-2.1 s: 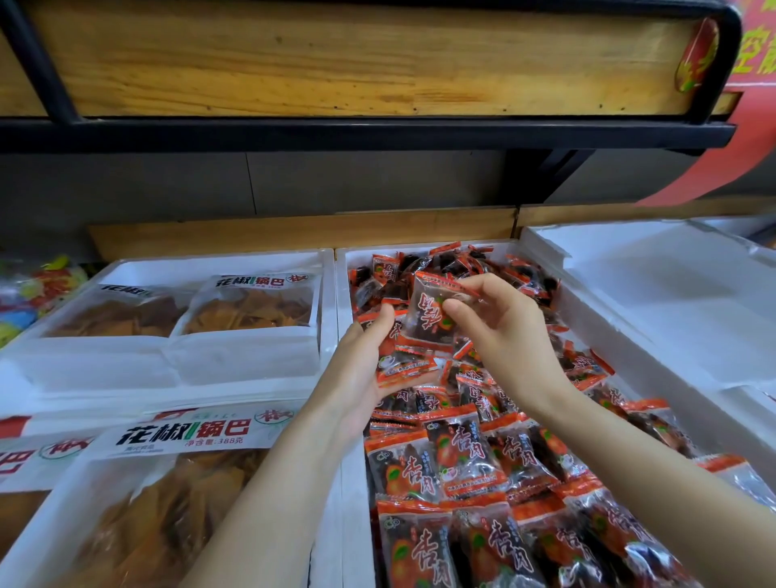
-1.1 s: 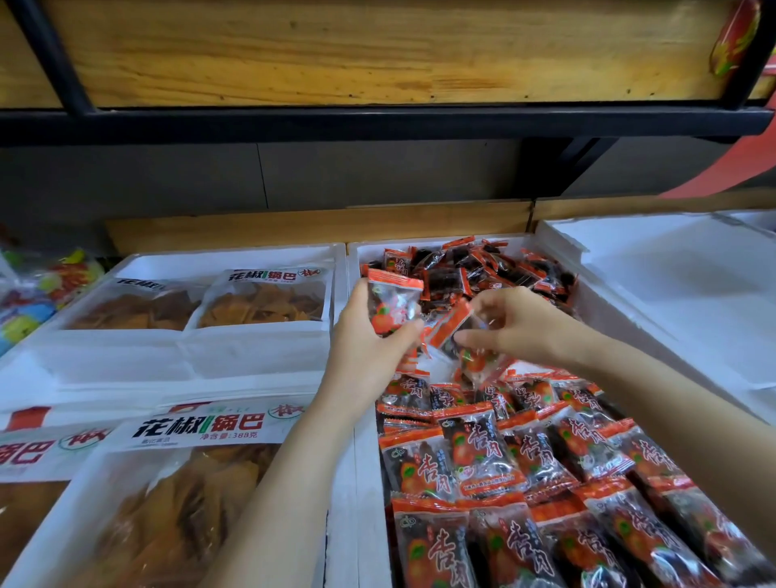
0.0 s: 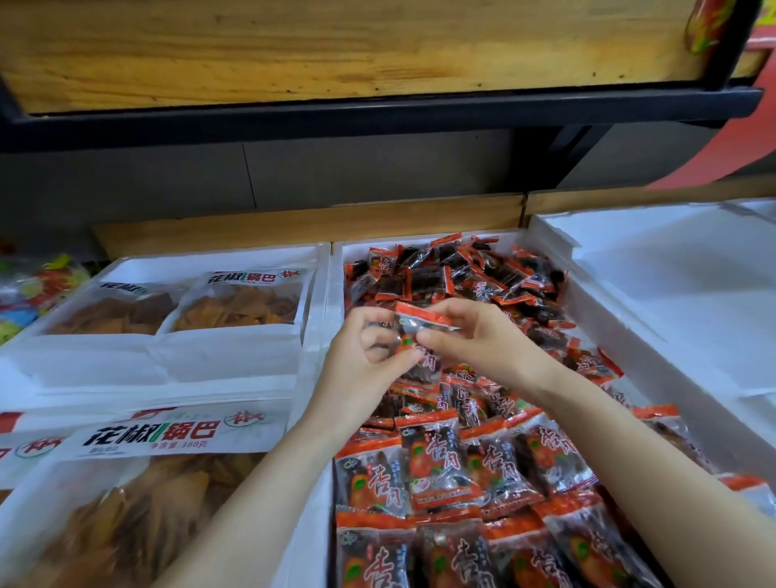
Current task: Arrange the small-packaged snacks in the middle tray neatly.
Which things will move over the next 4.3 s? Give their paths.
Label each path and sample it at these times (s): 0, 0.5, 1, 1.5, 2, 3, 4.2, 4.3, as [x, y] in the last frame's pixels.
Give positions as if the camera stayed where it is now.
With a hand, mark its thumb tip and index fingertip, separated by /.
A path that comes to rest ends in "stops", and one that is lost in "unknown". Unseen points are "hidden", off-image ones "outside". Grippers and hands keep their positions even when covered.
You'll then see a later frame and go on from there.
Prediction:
orange-edged apricot snack packet: [422, 339] [481, 352] [469, 399] stops
orange-edged apricot snack packet: hidden hidden hidden hidden [395, 337] [382, 309] [365, 322] [364, 322]
orange-edged apricot snack packet: hidden [439, 340] [439, 340] [439, 340] [439, 337] [418, 331] hidden hidden
orange-edged apricot snack packet: hidden hidden hidden hidden hidden hidden [429, 301] [408, 296]
left hand: [420, 349]/[399, 319] [439, 401]/[432, 354] [431, 401]/[420, 361] [413, 344]/[408, 334] [408, 356]/[402, 321] [417, 304]/[420, 302] [379, 299]/[373, 307] [374, 300]/[359, 305]
right hand: [416, 331]/[410, 326] [478, 336]/[483, 343] [451, 378]/[429, 371] [451, 330]/[443, 309] [436, 351]/[432, 305] [436, 287]/[418, 296] [427, 293]/[429, 302] [403, 284]/[404, 295]

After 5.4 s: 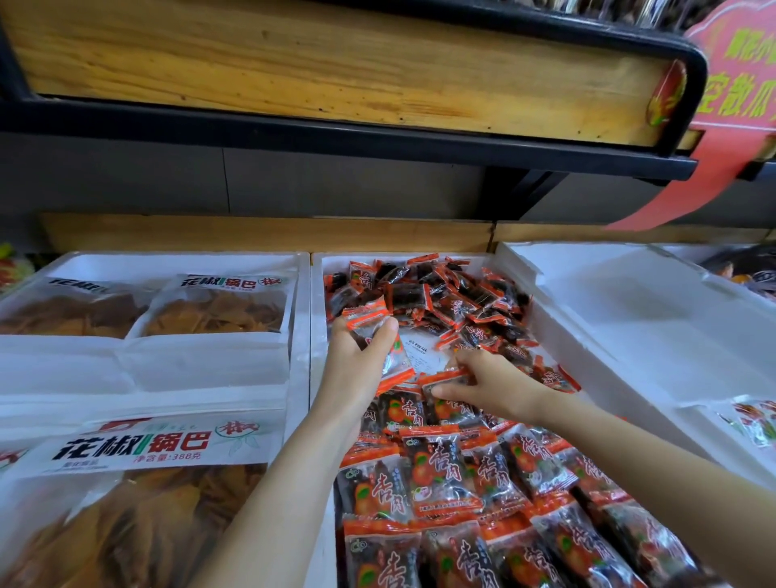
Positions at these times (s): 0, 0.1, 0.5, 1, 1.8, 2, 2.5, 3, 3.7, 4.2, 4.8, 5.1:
orange-edged apricot snack packet: [378, 344] [378, 345] [373, 346] [375, 348] [391, 352] [396, 352] [413, 362] [408, 361] [414, 351] [430, 352] [479, 394] [499, 401]
orange-edged apricot snack packet: hidden hidden hidden hidden hidden hidden [455, 348] [470, 376] [540, 318] [532, 396] hidden hidden
orange-edged apricot snack packet: hidden hidden hidden [443, 357] [487, 395] [488, 396] hidden hidden [492, 397] [492, 397] hidden hidden
left hand: [394, 313]/[373, 308] [397, 311]/[374, 307] [385, 315]/[375, 314] [386, 314]/[371, 311] [409, 321]/[376, 314] [420, 318]/[390, 319] [438, 332]/[442, 337] [437, 323]/[429, 343] [452, 335]/[441, 331] [458, 339]/[463, 345] [498, 384]/[509, 366] [534, 415]/[516, 383]
right hand: [429, 389]/[446, 383] [426, 391]/[443, 385] [433, 345]/[441, 361] [422, 370]/[450, 372] [474, 379]/[482, 381] [477, 371]/[480, 360] [450, 346]/[446, 363] [468, 357]/[452, 348] [552, 312]/[546, 311] [516, 378]/[510, 387] [515, 342]/[489, 361] [532, 395]/[531, 405]

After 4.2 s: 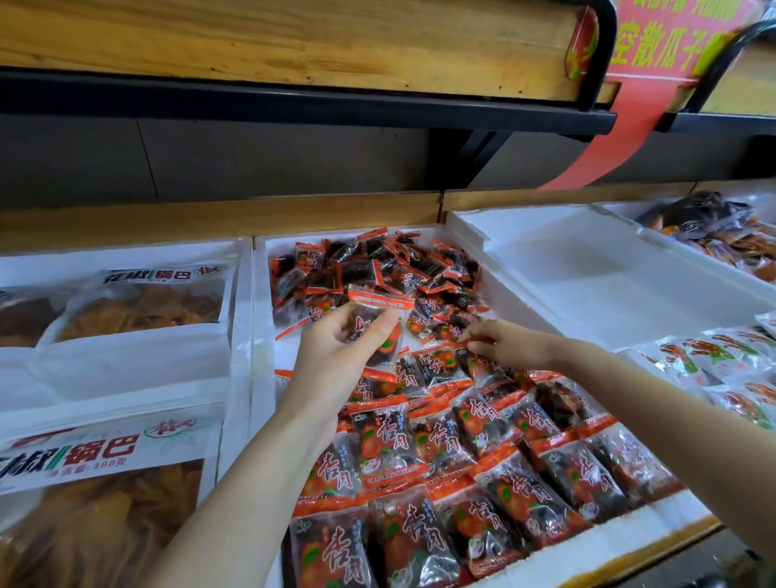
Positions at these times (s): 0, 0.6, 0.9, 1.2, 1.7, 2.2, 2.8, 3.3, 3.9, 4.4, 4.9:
orange-edged apricot snack packet: [377, 327] [433, 364] [458, 372] [470, 386] [477, 447] [469, 506] stops
orange-edged apricot snack packet: hidden hidden hidden hidden hidden hidden hidden hidden [418, 337] [400, 260] [368, 288]
orange-edged apricot snack packet: hidden hidden hidden hidden hidden hidden hidden hidden [469, 318] [448, 241] [393, 301]
left hand: [394, 310]/[400, 316] [436, 351]/[445, 332] [470, 377]/[454, 348] [458, 383]/[458, 373] [436, 482]/[441, 440] [424, 548]/[429, 488] [431, 377]/[439, 353] [421, 323]/[422, 314] [417, 347]/[419, 321] [399, 239]/[396, 249] [379, 260]/[393, 266]
right hand: [464, 344]/[460, 353] [447, 307]/[426, 330] [467, 358]/[466, 367] [502, 414]/[506, 404] [476, 441]/[479, 405] [459, 521]/[427, 479] [494, 340]/[482, 316] [471, 321]/[465, 305] [463, 327]/[460, 313] [445, 245]/[441, 231] [407, 278]/[379, 271]

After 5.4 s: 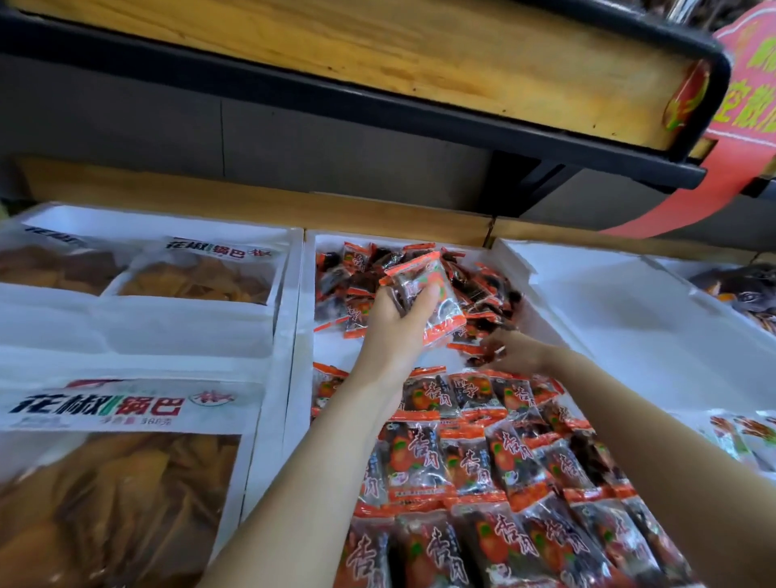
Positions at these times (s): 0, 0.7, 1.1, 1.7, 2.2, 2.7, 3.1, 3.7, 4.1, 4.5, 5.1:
orange-edged apricot snack packet: [424, 297] [403, 321] [415, 317] [420, 319] [418, 316] [431, 327] [435, 334] [446, 343] [478, 370] [474, 372] [478, 381]
orange-edged apricot snack packet: [477, 353] [446, 302] [445, 309] [447, 317] [446, 317] [456, 324] [456, 330] [470, 344] [502, 364] [535, 415] [530, 415]
orange-edged apricot snack packet: hidden hidden hidden [517, 364] [508, 362] [519, 314] [565, 412] [546, 443] [568, 455] stops
left hand: [439, 281]/[432, 283] [406, 289]/[400, 297] [455, 305]/[428, 297] [454, 312]/[439, 309] [455, 311]/[438, 305] [467, 319]/[449, 311] [468, 323]/[451, 318] [484, 335]/[467, 330] [514, 367]/[497, 345] [474, 329]/[464, 330] [477, 329]/[461, 327]
right hand: [478, 370]/[481, 351] [444, 275]/[444, 284] [473, 270]/[465, 279] [507, 374]/[525, 345] [503, 372]/[508, 367] [520, 312]/[524, 305] [543, 379]/[538, 387] [518, 409]/[511, 412] [509, 350]/[503, 354] [530, 388]/[533, 389] [506, 402]/[513, 386]

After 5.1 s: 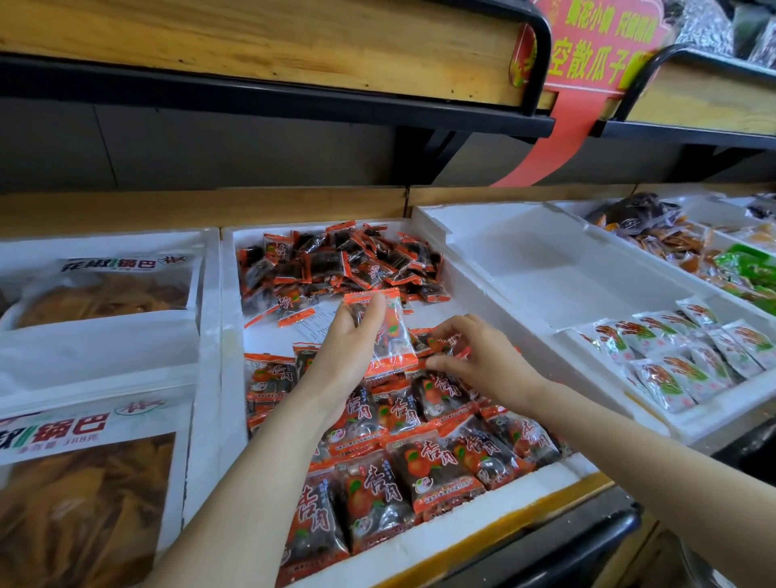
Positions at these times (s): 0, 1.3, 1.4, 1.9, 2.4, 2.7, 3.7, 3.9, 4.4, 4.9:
orange-edged apricot snack packet: [381, 331] [387, 323] [390, 323] [437, 343] [523, 341] [523, 354] [528, 370] hidden hidden hidden
orange-edged apricot snack packet: hidden hidden hidden hidden hidden hidden hidden hidden [336, 269] [342, 247]
orange-edged apricot snack packet: hidden hidden hidden hidden hidden hidden hidden hidden [367, 278] [382, 217]
left hand: [381, 287]/[375, 290] [396, 323]/[390, 301] [402, 330]/[400, 302] [429, 352]/[433, 321] [485, 326]/[479, 307] [501, 380]/[491, 340] [457, 321]/[457, 292] [377, 280]/[374, 252] [342, 284]/[339, 254] [340, 230]/[340, 243]
right hand: [424, 348]/[430, 333] [441, 357]/[439, 350] [442, 355]/[441, 346] [435, 329]/[435, 308] [510, 319]/[513, 313] [517, 331]/[513, 328] [472, 309]/[475, 278] [425, 279]/[427, 247] [367, 295]/[359, 261] [380, 218]/[378, 221]

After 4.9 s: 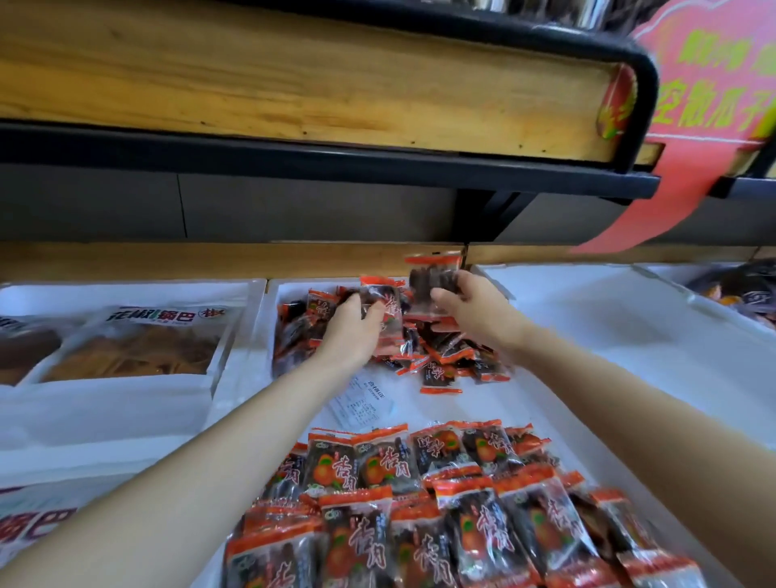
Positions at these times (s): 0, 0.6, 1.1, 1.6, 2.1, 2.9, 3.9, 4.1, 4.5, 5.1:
orange-edged apricot snack packet: [383, 315] [418, 366] hidden hidden hidden hidden hidden hidden hidden hidden
orange-edged apricot snack packet: [432, 285] [403, 303] [354, 321] [329, 350] hidden hidden hidden hidden hidden hidden
orange-edged apricot snack packet: hidden hidden [417, 377] [404, 339] [341, 358] [329, 376] [389, 395] [387, 396] [387, 398] [396, 408]
orange-edged apricot snack packet: hidden hidden hidden hidden hidden [410, 344] [463, 379] [533, 386] [534, 439] [533, 445]
left hand: [383, 297]/[383, 309] [412, 294]/[413, 295] [360, 307]/[359, 310] [336, 331]/[331, 333] [351, 346]/[344, 340] [342, 350]/[335, 357] [404, 377]/[393, 365] [403, 378]/[393, 369] [404, 380]/[393, 370] [416, 392]/[407, 373]
right hand: [429, 286]/[427, 288] [464, 298]/[455, 289] [399, 395]/[415, 346] [408, 327]/[404, 327] [384, 338]/[386, 337] [406, 348]/[405, 339] [462, 364]/[453, 368] [526, 361]/[523, 389] [530, 421]/[531, 410] [534, 381]/[531, 371]

